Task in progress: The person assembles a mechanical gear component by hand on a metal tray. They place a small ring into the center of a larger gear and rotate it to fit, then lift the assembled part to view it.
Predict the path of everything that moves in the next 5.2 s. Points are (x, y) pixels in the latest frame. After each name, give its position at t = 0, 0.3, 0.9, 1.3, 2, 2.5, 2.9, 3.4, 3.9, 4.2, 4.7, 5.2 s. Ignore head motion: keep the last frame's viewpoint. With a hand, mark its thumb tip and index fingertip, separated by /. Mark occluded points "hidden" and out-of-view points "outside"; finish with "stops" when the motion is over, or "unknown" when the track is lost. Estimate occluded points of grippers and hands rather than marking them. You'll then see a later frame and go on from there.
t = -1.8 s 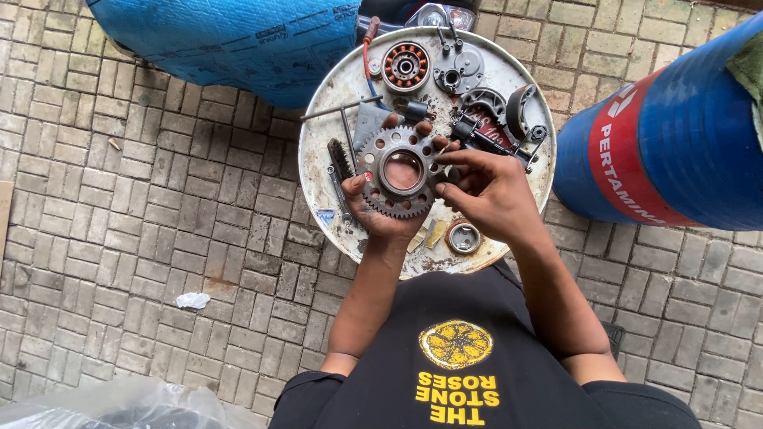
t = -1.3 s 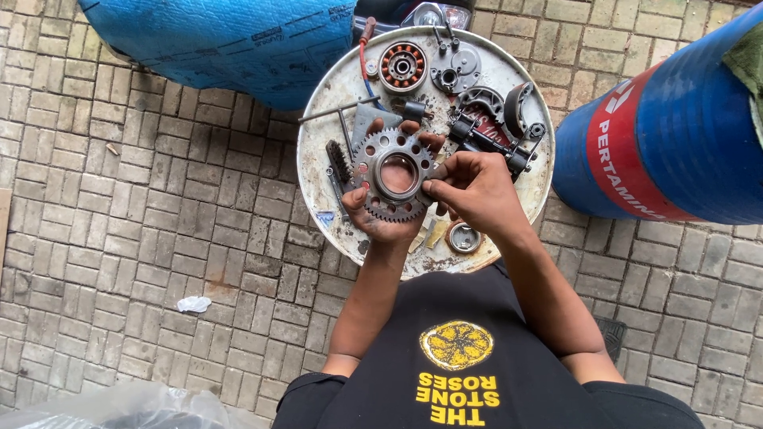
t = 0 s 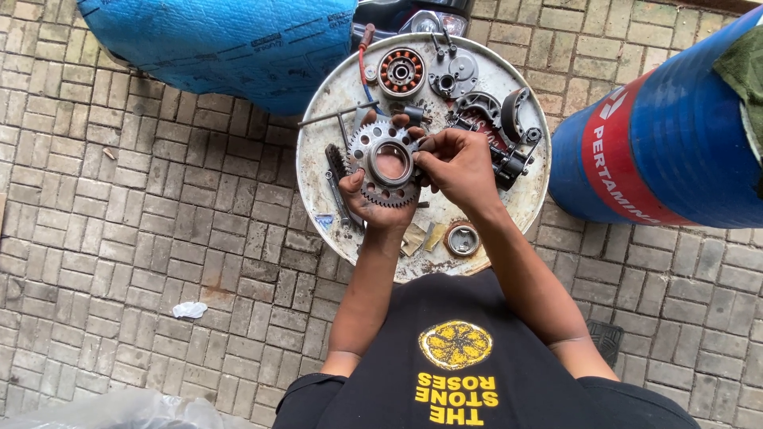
large perforated metal gear: (390, 162) (388, 165) (390, 167) (391, 169) (389, 163) (391, 160) (395, 161) (394, 165) (396, 168) (399, 169) stops
small dark sandpaper piece: (416, 148) (419, 144) (418, 174) (419, 164) (415, 170) (412, 182) (434, 177) (425, 185) (435, 186) (436, 184) (433, 196) (446, 183)
left hand: (350, 170)/(370, 113) (353, 178)/(369, 116) (353, 179)/(368, 118) (360, 185)/(368, 121) (357, 180)/(366, 114) (358, 173)/(374, 108) (352, 168)/(379, 108) (353, 176)/(375, 111) (354, 180)/(376, 114) (356, 179)/(380, 114) (359, 177)/(386, 114) (360, 178)/(391, 115)
right hand: (417, 157)/(419, 155) (419, 149)/(420, 138) (416, 176)/(416, 167) (420, 170)/(419, 162) (416, 174)/(415, 171) (421, 178)/(420, 177) (438, 181)/(440, 165) (426, 188)/(424, 178) (446, 192)/(430, 186) (447, 190)/(432, 186) (441, 198)/(431, 197) (453, 183)/(444, 182)

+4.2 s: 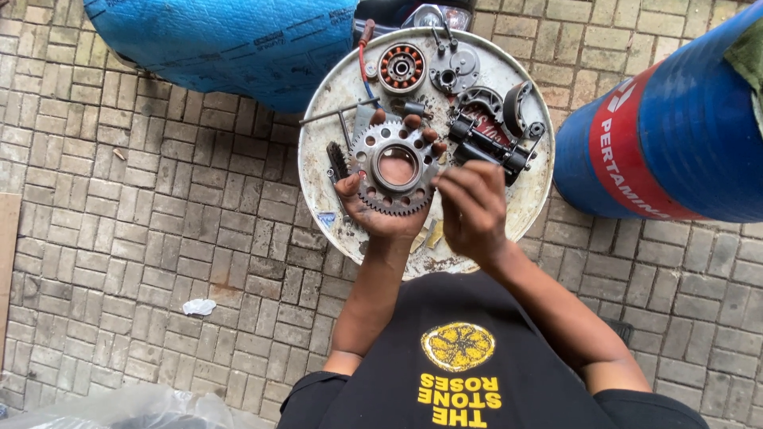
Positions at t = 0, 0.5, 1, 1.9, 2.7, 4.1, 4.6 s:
large perforated metal gear: (396, 167) (398, 166) (401, 170) (402, 176) (409, 177) stops
small dark sandpaper piece: (434, 181) (430, 194) (443, 181) (439, 186) (439, 203) (441, 208) (440, 197)
left hand: (353, 177)/(377, 112) (356, 176)/(382, 112) (357, 176)/(387, 113) (359, 190)/(391, 117) (363, 188)/(404, 118) (358, 188)/(410, 119) (365, 176)/(415, 115)
right hand: (445, 187)/(430, 183) (439, 196)/(429, 195) (450, 180)/(441, 179) (438, 188)/(451, 200) (435, 206)/(448, 206) (435, 212)/(449, 218) (434, 197)/(448, 211)

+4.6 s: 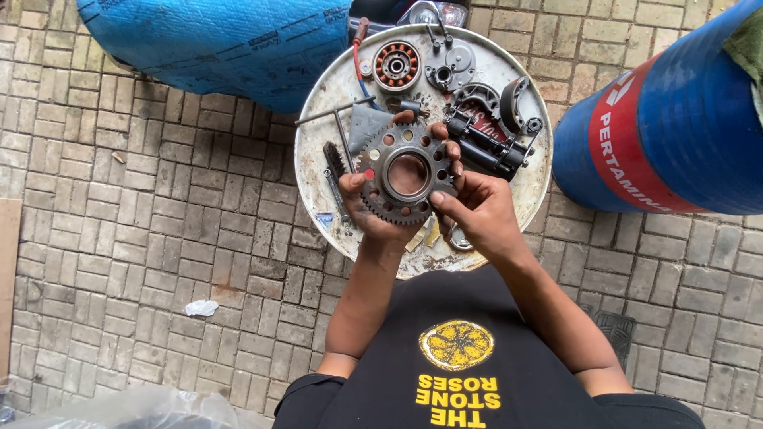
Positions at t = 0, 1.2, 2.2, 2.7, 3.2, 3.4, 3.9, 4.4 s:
left hand: (359, 176)/(408, 114) (361, 191)/(395, 117) (357, 188)/(396, 117) (363, 193)/(404, 116) (359, 184)/(401, 116) (361, 190)/(404, 115) (355, 186)/(398, 115) (357, 196)/(399, 119)

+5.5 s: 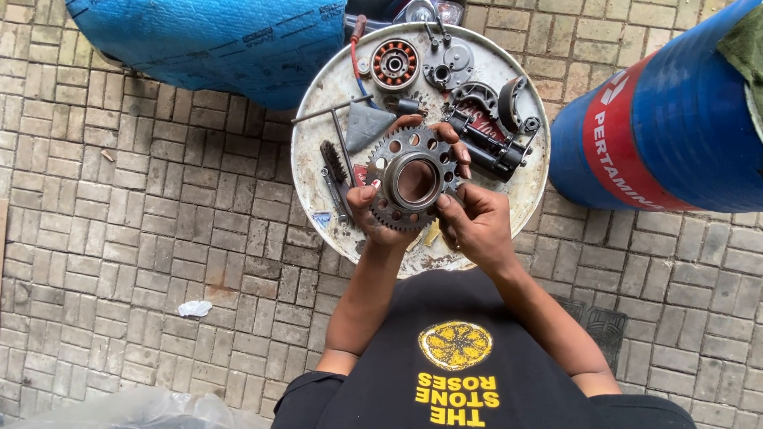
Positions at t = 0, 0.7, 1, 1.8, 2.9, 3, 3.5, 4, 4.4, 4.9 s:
large perforated metal gear: (414, 179) (403, 172) (400, 169) (401, 190) (405, 184) (405, 182) (407, 182) (407, 176) stops
small dark sandpaper piece: (444, 199) (456, 195) (461, 190) (433, 217) (441, 205) (435, 213) (440, 208) (435, 206) (434, 206) (444, 200)
left hand: (368, 196)/(418, 117) (354, 182)/(396, 110) (354, 179)/(388, 105) (353, 206)/(394, 128) (354, 197)/(399, 115) (355, 195)/(400, 117) (360, 198)/(404, 120) (360, 192)/(403, 113) (362, 188)/(409, 110) (358, 185)/(415, 111)
right hand: (441, 196)/(451, 223) (460, 191)/(454, 204) (464, 190)/(451, 182) (431, 217)/(441, 237) (431, 207)/(448, 232) (429, 213)/(450, 236) (431, 209)/(449, 233) (430, 206)/(446, 229) (426, 205)/(441, 231) (433, 203)/(448, 222)

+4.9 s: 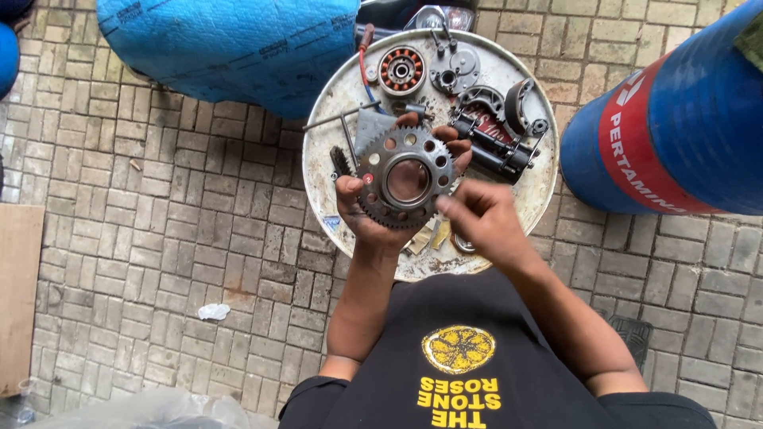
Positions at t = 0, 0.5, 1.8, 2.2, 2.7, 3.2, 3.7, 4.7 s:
large perforated metal gear: (407, 179) (412, 184) (369, 198) (400, 160) (454, 171) (446, 157) (445, 156) (452, 149)
small dark sandpaper piece: (442, 201) (458, 170) (456, 239) (474, 214) (489, 197) (476, 187) (479, 177) (489, 169)
left hand: (355, 186)/(409, 115) (357, 185)/(411, 132) (318, 202)/(349, 138) (337, 161)/(378, 84) (402, 195)/(417, 110) (405, 194)/(406, 101) (408, 193)/(409, 105) (411, 185)/(417, 97)
right hand: (432, 204)/(447, 223) (457, 169)/(466, 196) (453, 241)/(456, 231) (472, 218)/(473, 209) (487, 201)/(499, 192) (472, 190)/(486, 174) (473, 180)/(490, 173) (484, 167)/(506, 165)

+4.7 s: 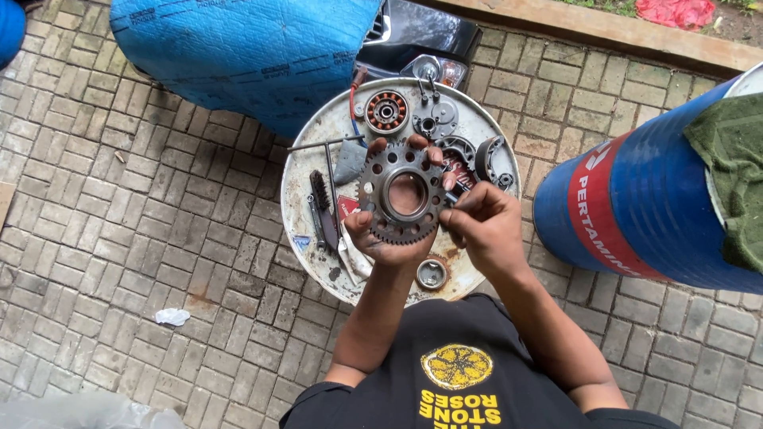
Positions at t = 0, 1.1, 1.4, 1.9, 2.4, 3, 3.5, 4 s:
left hand: (365, 221)/(381, 144) (364, 213)/(383, 140) (363, 210)/(382, 139) stops
right hand: (440, 212)/(460, 213) (430, 225)/(448, 224) (435, 213)/(458, 213) (446, 203)/(471, 209) (445, 210)/(475, 213) (438, 222)/(474, 223) (438, 216)/(476, 217) (433, 221)/(466, 218)

